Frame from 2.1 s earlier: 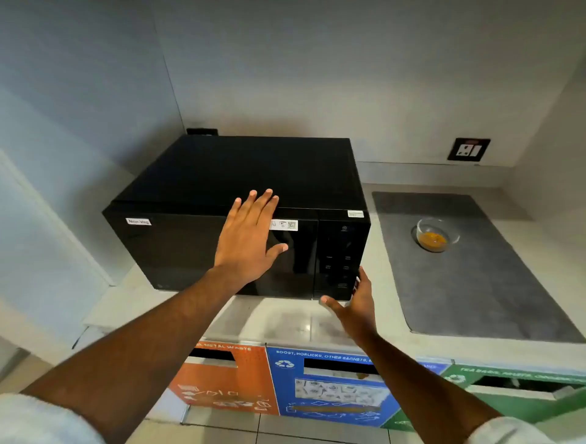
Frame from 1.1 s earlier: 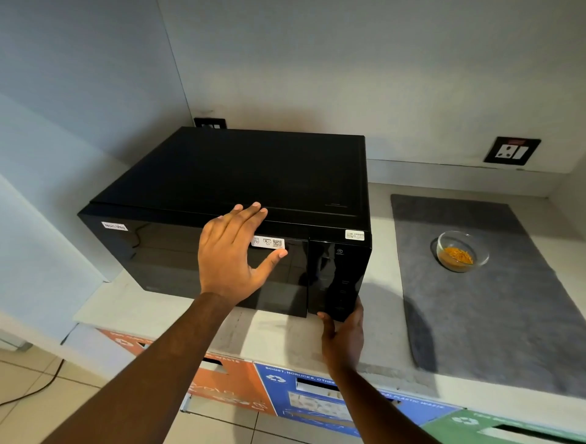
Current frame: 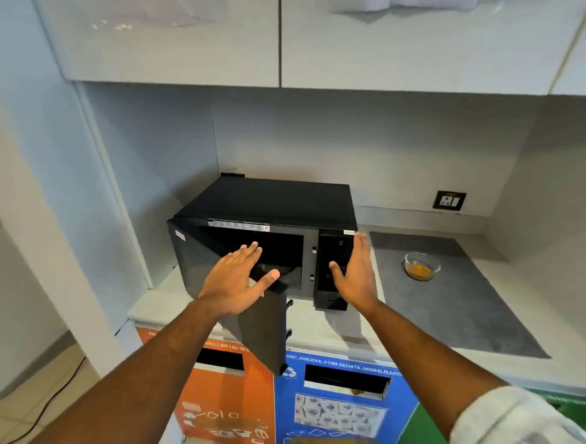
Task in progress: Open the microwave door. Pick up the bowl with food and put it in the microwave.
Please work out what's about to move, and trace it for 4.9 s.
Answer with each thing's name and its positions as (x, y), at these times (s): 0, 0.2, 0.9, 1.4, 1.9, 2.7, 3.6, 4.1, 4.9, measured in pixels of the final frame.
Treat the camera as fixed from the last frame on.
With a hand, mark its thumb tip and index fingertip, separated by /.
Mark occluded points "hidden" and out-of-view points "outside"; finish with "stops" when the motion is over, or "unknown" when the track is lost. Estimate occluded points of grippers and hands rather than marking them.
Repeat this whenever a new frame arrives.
black microwave door: (227, 295) (204, 307) (132, 326) (117, 329) (120, 325) stops
glass bowl with orange food: (421, 267) (421, 267) (421, 267) (421, 267) (421, 267) (421, 267) (421, 267) (420, 265) (443, 284)
left hand: (275, 272)/(260, 245) (245, 288)/(223, 255) (156, 307)/(120, 274) (146, 313)/(105, 275) (160, 304)/(123, 269) (395, 299)/(361, 274) (408, 263)/(407, 260) (410, 256)/(407, 254) (432, 270)/(431, 267)
right hand: (331, 264)/(357, 235) (321, 264)/(337, 230) (322, 276)/(338, 234) (324, 278)/(338, 234) (330, 280)/(335, 236) (428, 297)/(438, 271) (443, 269)/(436, 272) (431, 261)/(428, 259) (457, 276)/(452, 270)

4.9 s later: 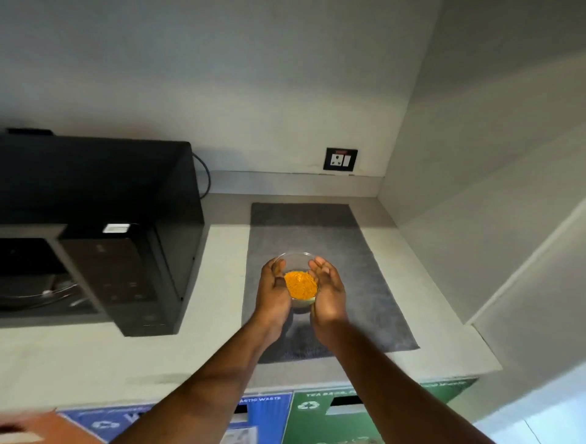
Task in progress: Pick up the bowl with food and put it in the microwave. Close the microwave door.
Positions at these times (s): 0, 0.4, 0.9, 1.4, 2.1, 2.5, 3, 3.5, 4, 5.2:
glass bowl with orange food: (299, 281) (258, 319) (70, 375) outside outside (29, 253) (44, 242) (46, 241) (46, 246) (46, 246)
left hand: (281, 265)/(284, 258) (230, 311)/(236, 292) (13, 377)/(46, 343) outside outside (1, 290)/outside (16, 282)/(28, 248) (10, 280)/(28, 254) outside outside
right hand: (316, 268)/(311, 260) (284, 298)/(273, 288) (93, 363)/(77, 356) outside outside (46, 264)/(44, 250) (56, 244)/(42, 242) (62, 242)/(51, 241) (8, 282)/(38, 269) (80, 293)/(77, 227)

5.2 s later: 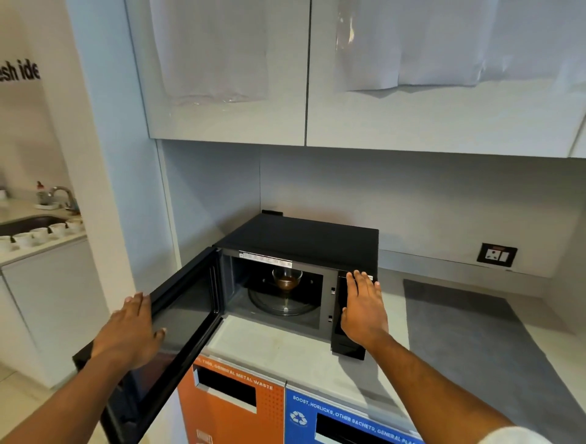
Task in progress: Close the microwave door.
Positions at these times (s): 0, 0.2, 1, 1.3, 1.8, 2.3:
black microwave door: (163, 339) (175, 340) (253, 317) (262, 306) (267, 301) (269, 299)
left hand: (165, 322)/(143, 290) (179, 327)/(160, 293) (296, 294)/(284, 276) (313, 283)/(307, 265) (318, 277)/(315, 258) (317, 278)/(317, 256)
right hand: (346, 308)/(351, 272) (347, 309)/(351, 272) (339, 281)/(350, 271) (330, 286)/(349, 272) (337, 275)/(350, 274) (338, 273)/(349, 273)

